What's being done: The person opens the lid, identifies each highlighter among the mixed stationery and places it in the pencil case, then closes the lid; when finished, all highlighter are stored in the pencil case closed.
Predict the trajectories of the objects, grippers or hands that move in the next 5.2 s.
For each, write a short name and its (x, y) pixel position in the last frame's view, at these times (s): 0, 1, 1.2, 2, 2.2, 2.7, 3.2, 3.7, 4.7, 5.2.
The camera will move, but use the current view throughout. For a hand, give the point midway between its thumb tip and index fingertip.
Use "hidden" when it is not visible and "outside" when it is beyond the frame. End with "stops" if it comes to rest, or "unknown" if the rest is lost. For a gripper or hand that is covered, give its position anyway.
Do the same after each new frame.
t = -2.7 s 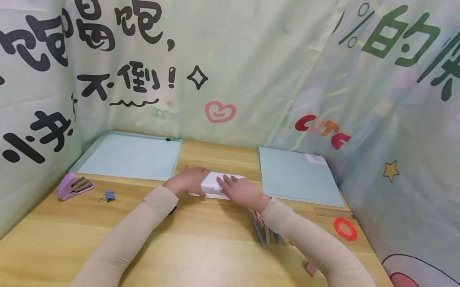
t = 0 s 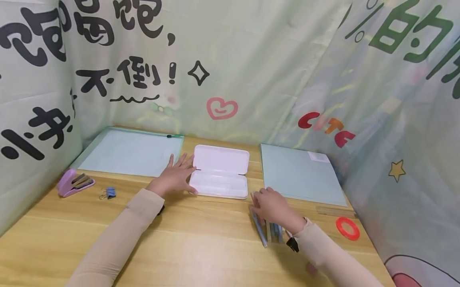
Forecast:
blue highlighter: (259, 229) (256, 207) (245, 182) (223, 182) stops
pink highlighter: (259, 215) (259, 215) (259, 215) (259, 215) (259, 215) (259, 215) (259, 215) (256, 203) (222, 175) (223, 179)
right hand: (258, 209) (256, 198) (248, 183) (223, 181) (224, 182) (248, 185) (259, 205) (259, 195) (224, 175) (225, 179)

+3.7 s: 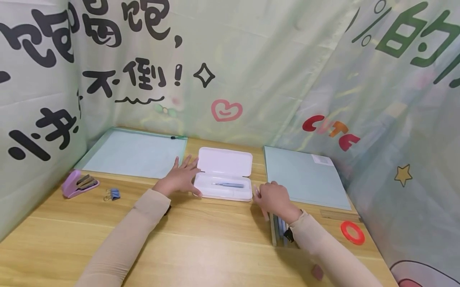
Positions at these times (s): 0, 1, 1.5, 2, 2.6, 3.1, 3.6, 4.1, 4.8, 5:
pink highlighter: (262, 206) (227, 177) (227, 181) stops
yellow highlighter: (273, 229) (273, 229) (273, 229) (273, 229) (273, 229) (269, 224) (262, 208) (241, 176) (226, 177) (225, 179)
right hand: (264, 198) (228, 177) (229, 181) (239, 182) (274, 208) (274, 218) (265, 203) (246, 178) (228, 176) (227, 177)

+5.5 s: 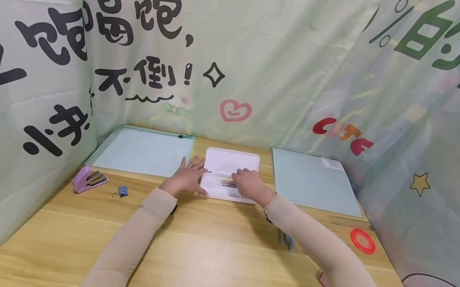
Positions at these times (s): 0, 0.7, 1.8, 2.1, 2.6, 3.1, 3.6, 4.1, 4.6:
gray highlighter: (285, 234) (285, 234) (268, 199) (246, 177) (234, 182) stops
periwinkle blue highlighter: (289, 236) (289, 236) (289, 236) (289, 236) (289, 236) (289, 236) (289, 236) (289, 236) (280, 230)
right hand: (240, 181) (281, 207) (268, 191) (250, 178) (231, 181) (252, 186) (291, 212) (293, 218) (287, 220)

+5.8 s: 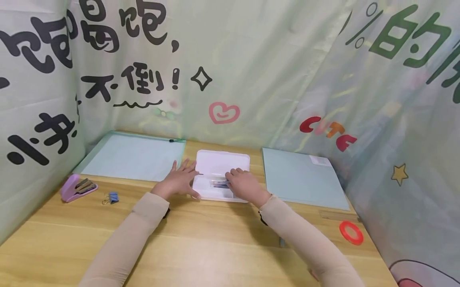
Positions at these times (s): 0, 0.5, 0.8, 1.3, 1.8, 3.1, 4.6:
light blue highlighter: (282, 241) (282, 241) (282, 241) (282, 241) (283, 234) (270, 206) (230, 182)
right hand: (232, 183) (230, 185) (237, 188) (279, 209) (288, 221) (276, 210) (254, 188)

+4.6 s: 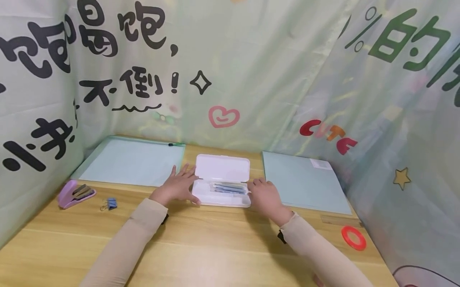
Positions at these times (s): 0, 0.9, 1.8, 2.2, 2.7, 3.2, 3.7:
pale yellow highlighter: hidden (292, 229) (273, 213) (246, 186) (229, 181) (225, 183) (226, 184)
right hand: (254, 192) (300, 223) (279, 213) (258, 194) (234, 182) (232, 183) (249, 167)

